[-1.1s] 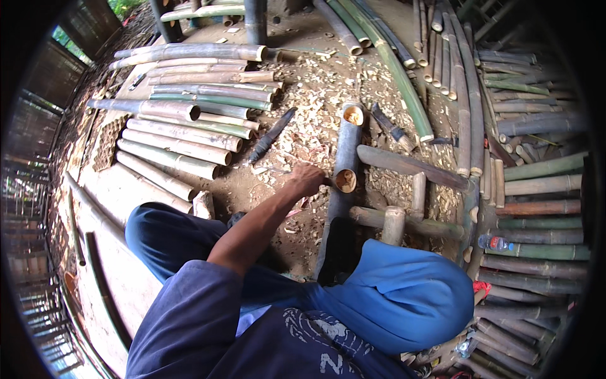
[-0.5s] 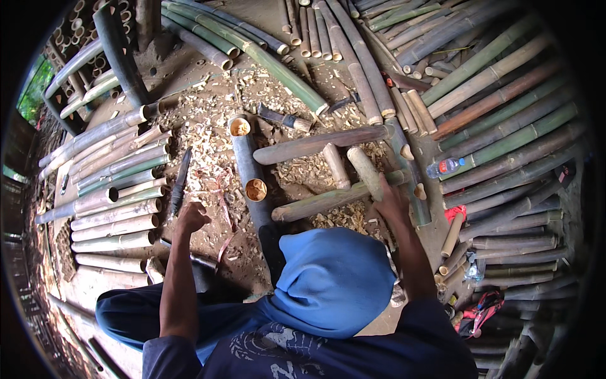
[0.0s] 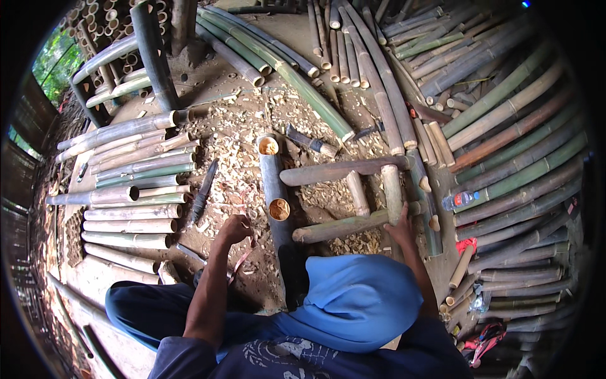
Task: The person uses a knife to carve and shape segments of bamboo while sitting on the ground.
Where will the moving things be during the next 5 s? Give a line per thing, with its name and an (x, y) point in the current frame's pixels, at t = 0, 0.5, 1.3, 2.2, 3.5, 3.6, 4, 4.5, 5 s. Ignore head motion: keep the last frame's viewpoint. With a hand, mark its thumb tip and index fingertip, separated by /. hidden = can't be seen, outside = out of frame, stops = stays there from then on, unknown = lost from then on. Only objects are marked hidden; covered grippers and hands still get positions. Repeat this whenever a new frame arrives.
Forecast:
long green bamboo pole: (289, 74) (289, 74) (273, 67) (232, 114) (239, 107) (242, 107) (241, 117) stops
left hand: (249, 233)/(245, 226) (274, 215)/(272, 210) (275, 198)/(273, 195) (270, 187)/(273, 193) (261, 181)/(275, 185) (268, 184)/(277, 187) (280, 190)/(278, 193) (260, 151)/(264, 157) (263, 165)/(260, 173)
right hand: (385, 224)/(408, 198) (353, 154)/(362, 134) (320, 138)/(328, 117) (272, 239)/(292, 208) (278, 241)/(279, 227) (278, 238)/(280, 223) (274, 245)/(277, 231) (262, 252)/(268, 235) (263, 264)/(273, 238)

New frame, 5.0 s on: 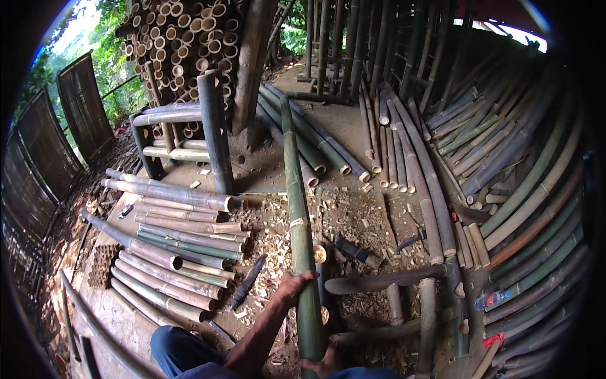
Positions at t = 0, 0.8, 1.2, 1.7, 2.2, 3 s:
long green bamboo pole: (299, 223) (361, 145) (361, 166) (362, 188) (379, 190) (415, 296)
left hand: (315, 274)/(310, 278) (372, 256)/(358, 237) (362, 284)/(351, 244) (348, 295)/(343, 254) (351, 295)/(344, 255) (374, 319)/(366, 277)
right hand: (298, 361)/(311, 339) (321, 330)/(341, 301) (323, 320)/(330, 285) (315, 320)/(322, 290) (316, 318)/(324, 290) (321, 328)/(334, 299)

